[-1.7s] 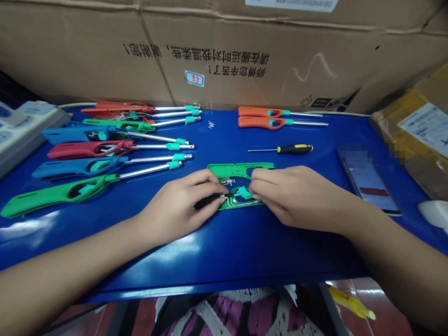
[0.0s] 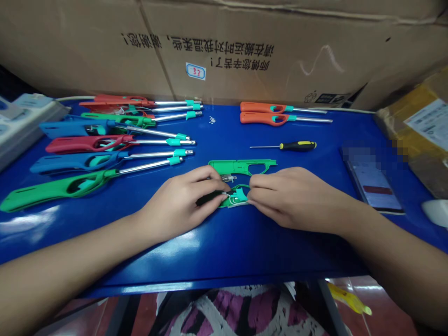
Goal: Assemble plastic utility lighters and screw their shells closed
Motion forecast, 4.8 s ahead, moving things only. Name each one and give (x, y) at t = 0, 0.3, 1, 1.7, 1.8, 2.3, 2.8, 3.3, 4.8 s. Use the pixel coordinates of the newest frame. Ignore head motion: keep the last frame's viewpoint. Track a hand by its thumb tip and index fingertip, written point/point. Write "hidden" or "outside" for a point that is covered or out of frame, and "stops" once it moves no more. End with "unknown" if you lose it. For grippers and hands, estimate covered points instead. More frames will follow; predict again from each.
left hand: (223, 195)/(232, 193) (224, 196)/(232, 194) (224, 208)/(231, 195) (226, 211)/(227, 202) (225, 212)/(227, 202) (225, 211)/(229, 201) (225, 214)/(232, 199) (220, 212)/(235, 196) (214, 200)/(240, 189)
right hand: (254, 201)/(261, 205) (255, 200)/(260, 206) (259, 223)/(243, 193) (253, 195)/(258, 201) (251, 196)/(255, 201) (249, 195)/(253, 199) (250, 200)/(257, 203) (253, 198)/(259, 202) (254, 201)/(257, 194)

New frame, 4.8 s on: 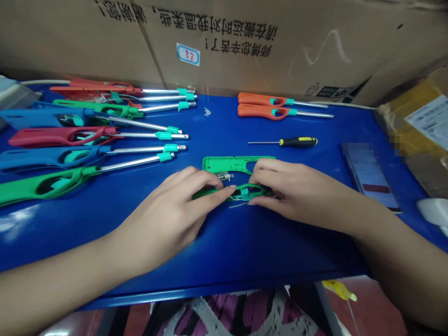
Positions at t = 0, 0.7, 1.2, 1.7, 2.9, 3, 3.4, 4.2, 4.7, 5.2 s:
open green lighter body with teal trigger: (243, 193) (238, 187) stops
clear gas tank with valve: (221, 176) (221, 176) (221, 176) (221, 176) (221, 176) (221, 176) (209, 173) (216, 180) (212, 177) (209, 179)
left hand: (209, 202)/(237, 190) (216, 200)/(233, 182) (215, 200)/(230, 182) (214, 199)/(236, 190) (210, 201)/(239, 194) (210, 202)/(238, 194) (209, 176)/(211, 167) (211, 175)/(207, 191) (208, 167)/(191, 190) (217, 183)/(224, 172)
right hand: (252, 202)/(255, 194) (255, 202)/(252, 194) (248, 196)/(247, 197) (255, 187)/(254, 188) (259, 192)/(256, 195) (258, 192)/(255, 194) (254, 193)/(256, 195) (254, 194)/(255, 197) (257, 190)/(258, 194) (250, 187)/(249, 186)

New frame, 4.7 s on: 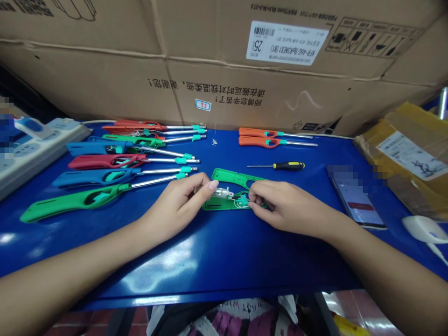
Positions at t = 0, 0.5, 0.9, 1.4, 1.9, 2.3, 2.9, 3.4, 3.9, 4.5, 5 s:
clear gas tank with valve: (220, 192) (217, 194) (217, 196) (220, 197) (220, 198) (221, 199) (221, 200) (222, 202) (223, 205) (221, 199) (221, 200)
left hand: (217, 184)/(204, 202) (223, 197)/(229, 189) (225, 199)/(231, 195) (226, 200)/(231, 198) (226, 201)/(232, 198) (226, 200)/(232, 198) (226, 203)/(232, 200) (227, 206)/(233, 201) (227, 209)/(234, 200) (226, 204)/(232, 197) (226, 203)/(230, 200)
right hand: (255, 204)/(256, 207) (249, 201)/(249, 200) (244, 201)/(243, 204) (242, 202)/(242, 206) (244, 201)/(244, 207) (243, 202)/(242, 208) (244, 203)/(243, 209) (244, 204)/(242, 211) (244, 209)/(242, 209) (247, 203)/(245, 205) (246, 201)/(243, 207)

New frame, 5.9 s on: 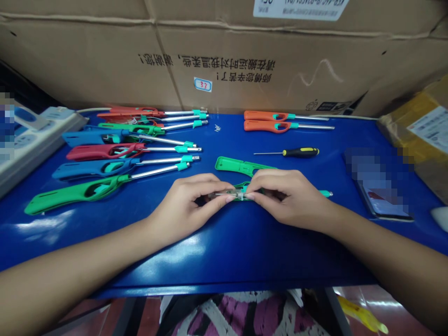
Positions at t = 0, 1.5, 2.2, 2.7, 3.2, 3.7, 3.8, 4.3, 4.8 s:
left hand: (231, 198)/(238, 192) (231, 195)/(238, 188) (227, 197)/(236, 191) (228, 197)/(234, 192) (226, 196)/(231, 192) (226, 199)/(227, 195) (226, 199)/(229, 193) (229, 196)/(234, 191) (228, 197)/(233, 188)
right hand: (250, 195)/(248, 201) (246, 191)/(245, 196) (255, 201)/(250, 186) stops

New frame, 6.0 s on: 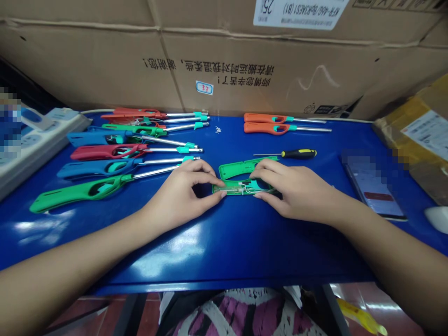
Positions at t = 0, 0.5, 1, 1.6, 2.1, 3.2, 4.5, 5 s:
left hand: (225, 193)/(226, 187) (232, 208)/(246, 194) (229, 204)/(242, 188) (227, 198)/(236, 190) (227, 194)/(236, 189) (227, 193)/(237, 188) (230, 197)/(242, 187) (229, 195)/(237, 184)
right hand: (259, 193)/(253, 181) (259, 194)/(252, 181) (259, 193)/(252, 180) (254, 195)/(247, 180) (253, 195)/(246, 181) (254, 198)/(245, 193) (251, 196)/(244, 187) (245, 195)/(239, 189)

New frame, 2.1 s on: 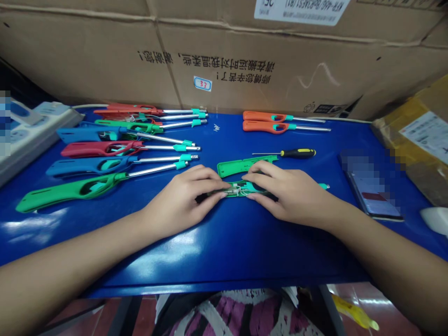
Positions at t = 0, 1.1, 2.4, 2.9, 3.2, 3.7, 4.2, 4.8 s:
left hand: (225, 194)/(234, 188) (225, 193)/(236, 188) (228, 197)/(241, 187) (227, 195)/(235, 183) (226, 192)/(235, 184) (226, 193)/(238, 187) (219, 191)/(230, 187) (222, 200)/(246, 188)
right hand: (251, 194)/(245, 181) (252, 198)/(244, 192) (250, 196)/(243, 186) (244, 195)/(237, 188) (243, 193)/(236, 187) (244, 191)/(235, 186) (259, 182)/(254, 176) (253, 187)/(249, 180)

